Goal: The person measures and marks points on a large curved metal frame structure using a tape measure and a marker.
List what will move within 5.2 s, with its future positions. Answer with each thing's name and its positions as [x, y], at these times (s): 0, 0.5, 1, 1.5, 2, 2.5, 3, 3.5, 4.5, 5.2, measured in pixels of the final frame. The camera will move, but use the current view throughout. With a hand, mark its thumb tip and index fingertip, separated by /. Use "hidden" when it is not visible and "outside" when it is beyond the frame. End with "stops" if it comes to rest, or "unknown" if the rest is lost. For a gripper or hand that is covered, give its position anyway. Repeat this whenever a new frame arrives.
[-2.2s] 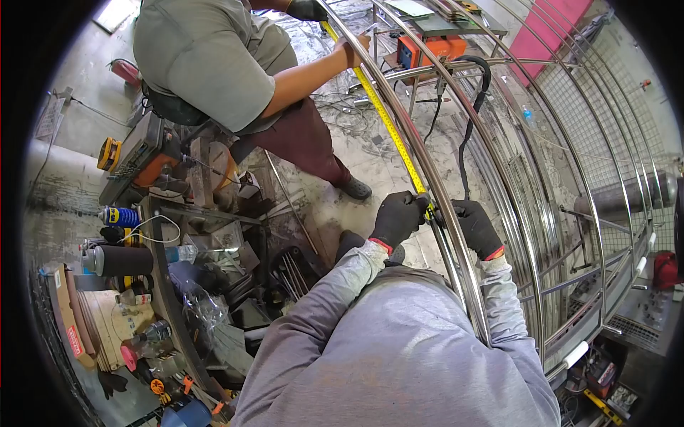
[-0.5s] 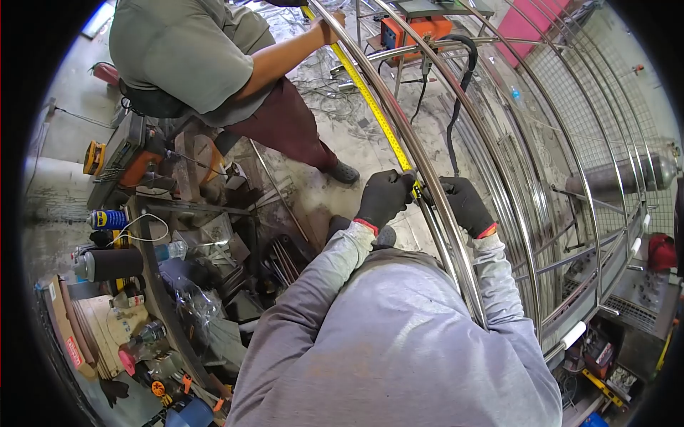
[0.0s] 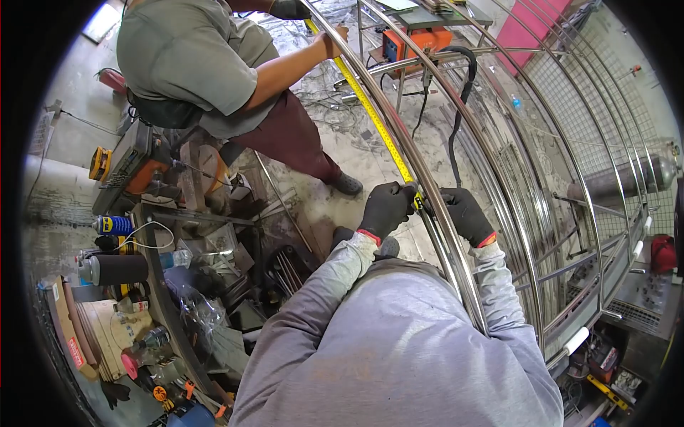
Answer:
yellow tape measure: [370, 109] [354, 112] [293, 10] [293, 10] [293, 10] [293, 10] [293, 10] [293, 10] [303, 16] [304, 17]
left hand: [413, 190]/[411, 201] [408, 187]/[407, 199] [361, 173]/[369, 174] [352, 199]/[360, 201] [344, 199]/[355, 203] [323, 184]/[333, 189] [281, 109]/[291, 110] [319, 49]/[323, 48] [313, 58]/[321, 52] [312, 54]/[313, 50]
right hand: [434, 206]/[433, 198] [436, 207]/[433, 201] [449, 201]/[445, 200] [449, 208]/[444, 202] [438, 204]/[443, 194] [416, 175]/[430, 164] [394, 78]/[396, 87] [334, 27]/[337, 31] [334, 42]/[333, 42] [336, 41]/[336, 41]

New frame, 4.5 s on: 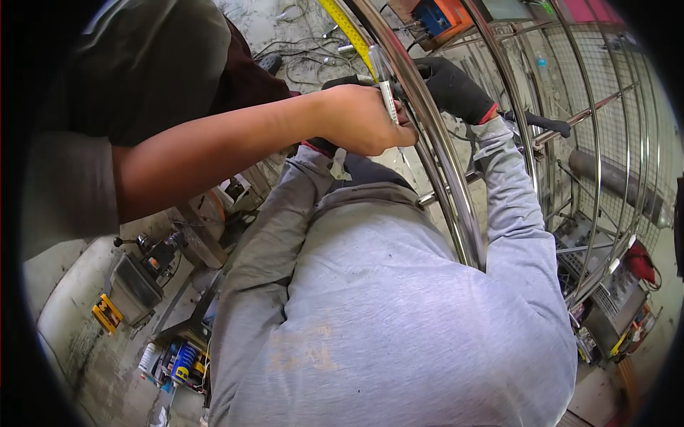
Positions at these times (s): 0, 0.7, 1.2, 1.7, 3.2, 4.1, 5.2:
yellow tape measure: [347, 30] [343, 23] [348, 7] outside outside outside outside
left hand: [376, 136]/[395, 131] [375, 128]/[371, 112] [402, 109]/[421, 111] [386, 113]/[403, 120] [372, 112]/[394, 109] [384, 102]/[394, 106] [392, 104]/[393, 107]
right hand: [408, 90]/[399, 77] [417, 94]/[410, 82] [421, 107]/[412, 91] stops

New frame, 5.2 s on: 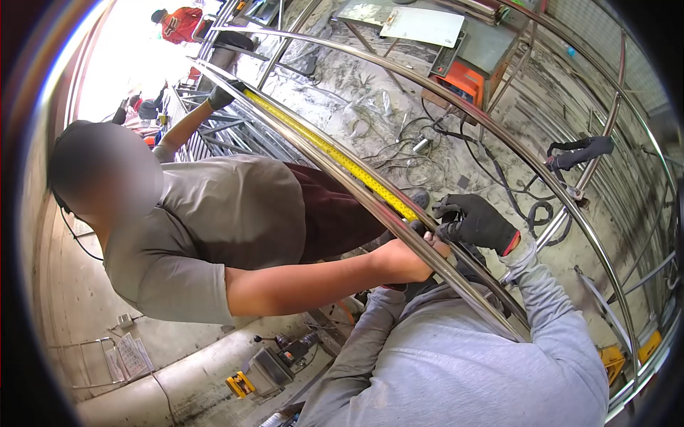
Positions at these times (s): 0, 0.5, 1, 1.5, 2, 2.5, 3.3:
yellow tape measure: [333, 154] [335, 153] [342, 161] [276, 195] [276, 195] [276, 195] hidden
left hand: [424, 236]/[428, 236] [420, 232]/[429, 235] [417, 227]/[423, 229] [352, 223]/[356, 227] [372, 234]/[389, 224] [374, 230]/[389, 224] [375, 241]/[388, 238]
right hand: [443, 232]/[438, 216] [444, 231]/[440, 215] [444, 228]/[439, 213] [448, 223]/[448, 213] [461, 281]/[453, 257] [460, 281]/[455, 258] [451, 296]/[460, 276]

